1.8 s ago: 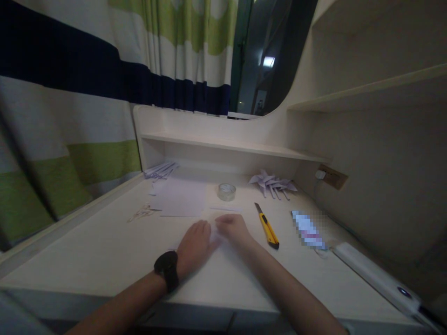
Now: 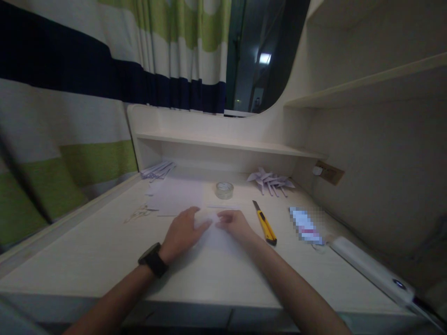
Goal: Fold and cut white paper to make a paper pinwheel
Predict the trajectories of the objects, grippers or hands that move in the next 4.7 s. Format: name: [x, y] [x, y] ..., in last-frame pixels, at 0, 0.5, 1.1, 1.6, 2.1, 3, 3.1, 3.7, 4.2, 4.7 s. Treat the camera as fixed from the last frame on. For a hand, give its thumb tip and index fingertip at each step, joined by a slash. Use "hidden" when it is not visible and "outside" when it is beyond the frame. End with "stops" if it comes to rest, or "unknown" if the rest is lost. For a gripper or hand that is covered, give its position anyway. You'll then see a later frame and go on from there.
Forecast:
folded white paper triangle: [212, 233] [216, 227] [213, 226] [220, 231] [218, 231] [222, 238] [222, 238] [235, 241] stops
yellow utility knife: [265, 225] [265, 225] [265, 225] [262, 219] [251, 223] [273, 221] [275, 222] [291, 235] stops
left hand: [209, 223]/[202, 212] [212, 224]/[213, 215] [213, 221]/[213, 221] [219, 225]/[217, 224] [225, 213]/[224, 202] [241, 231]/[236, 238] [241, 231]/[236, 237] [235, 245]/[239, 240] [235, 246]/[238, 240] [234, 254]/[235, 238]
right hand: [216, 225]/[215, 217] [221, 217]/[221, 208] [220, 222]/[221, 222] [259, 222]/[271, 222] [261, 227]/[259, 222] [243, 226]/[239, 221] [246, 226]/[242, 222] [259, 238]/[259, 237] [258, 240]/[258, 239] [257, 242]/[256, 241]

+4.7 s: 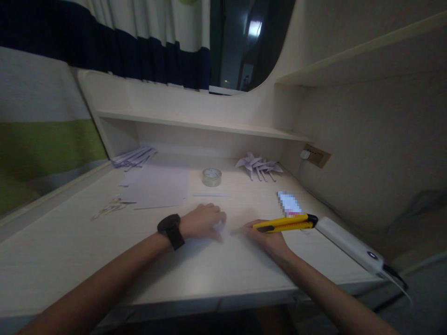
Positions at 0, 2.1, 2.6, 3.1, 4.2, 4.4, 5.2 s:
folded white paper triangle: [221, 229] [213, 236] stops
left hand: [222, 243]/[223, 226] [223, 225]/[221, 232] stops

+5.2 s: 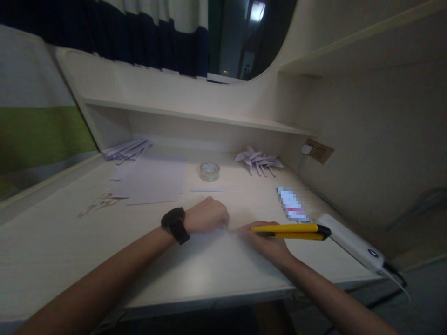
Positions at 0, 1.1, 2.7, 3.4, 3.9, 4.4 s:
yellow utility knife: [286, 231] hidden [288, 233] [292, 228] [295, 225] [296, 220]
left hand: [221, 223]/[225, 228] [224, 230]/[224, 231] [223, 229]/[224, 231] [225, 228]/[228, 227] [221, 229]/[225, 232] [209, 222]/[202, 221]

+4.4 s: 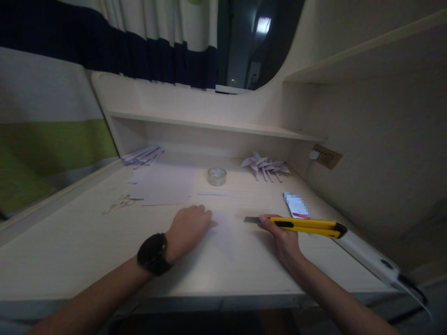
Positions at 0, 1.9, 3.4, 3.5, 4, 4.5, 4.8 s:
yellow utility knife: [302, 225] [291, 234] [291, 237] [291, 238] [292, 242] [294, 246] [294, 247]
left hand: [216, 224]/[210, 223] [222, 232]/[223, 226] [225, 233]/[226, 224] stops
right hand: [263, 219]/[264, 218] [252, 235]/[256, 236] [249, 236]/[254, 235] [249, 237]/[251, 238] [249, 238]/[247, 242] stops

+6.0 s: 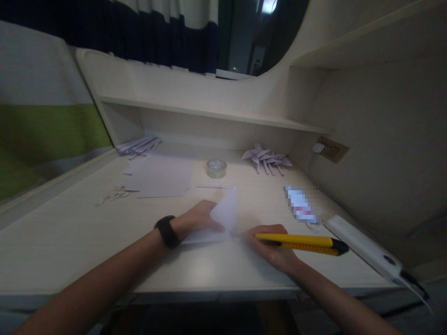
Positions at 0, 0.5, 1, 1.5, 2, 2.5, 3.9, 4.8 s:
yellow utility knife: [296, 242] [296, 242] [302, 240] [305, 243] [298, 241] [295, 241] [295, 240] [299, 231]
left hand: [226, 230]/[227, 222] [225, 230]/[226, 223] [226, 219]/[221, 224] [224, 224]/[224, 222] [223, 227]/[224, 222] [223, 227]/[225, 221] [224, 231]/[228, 222] [223, 224]/[226, 221]
right hand: [249, 237]/[247, 240] [249, 236]/[246, 239] [251, 234]/[247, 234] [254, 228]/[251, 227] [249, 235]/[246, 236] stops

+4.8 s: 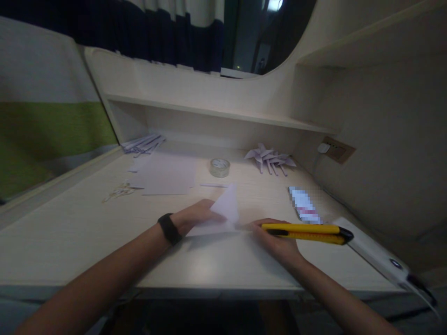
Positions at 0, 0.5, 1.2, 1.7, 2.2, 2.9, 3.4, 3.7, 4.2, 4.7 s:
folded white paper triangle: [222, 216] [224, 214] [224, 218] [218, 214] [222, 223] [234, 229] [228, 229] [229, 227] [233, 224] [229, 219]
yellow utility knife: [303, 231] [305, 226] [304, 235] [302, 221] [277, 214] [280, 210] [289, 211] [292, 211] [300, 217] [300, 238]
left hand: [226, 222]/[228, 219] [227, 221]/[237, 212] [228, 229]/[238, 218] [224, 222]/[232, 216] [228, 226]/[234, 209] [231, 224]/[235, 228] [229, 216]/[234, 219] [228, 214]/[234, 212] [231, 235]/[232, 238] [226, 222]/[229, 205]

